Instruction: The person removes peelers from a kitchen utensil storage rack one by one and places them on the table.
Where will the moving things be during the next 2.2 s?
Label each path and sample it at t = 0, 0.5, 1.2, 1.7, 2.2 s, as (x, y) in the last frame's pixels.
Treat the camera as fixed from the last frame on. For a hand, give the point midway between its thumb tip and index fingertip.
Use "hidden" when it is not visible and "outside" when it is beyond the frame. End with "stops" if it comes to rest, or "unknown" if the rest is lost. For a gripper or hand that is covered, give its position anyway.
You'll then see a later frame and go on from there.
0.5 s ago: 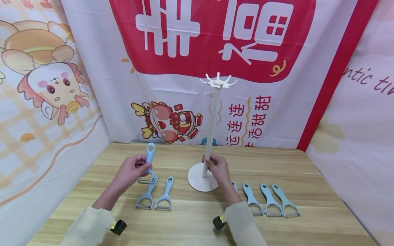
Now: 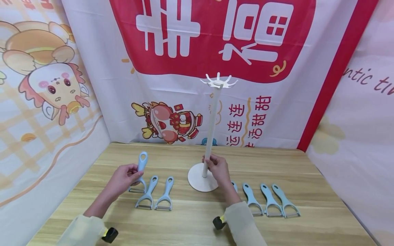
light blue peeler: (140, 173) (134, 183) (132, 189) stops
left hand: (140, 173) (134, 183) (131, 188) stops

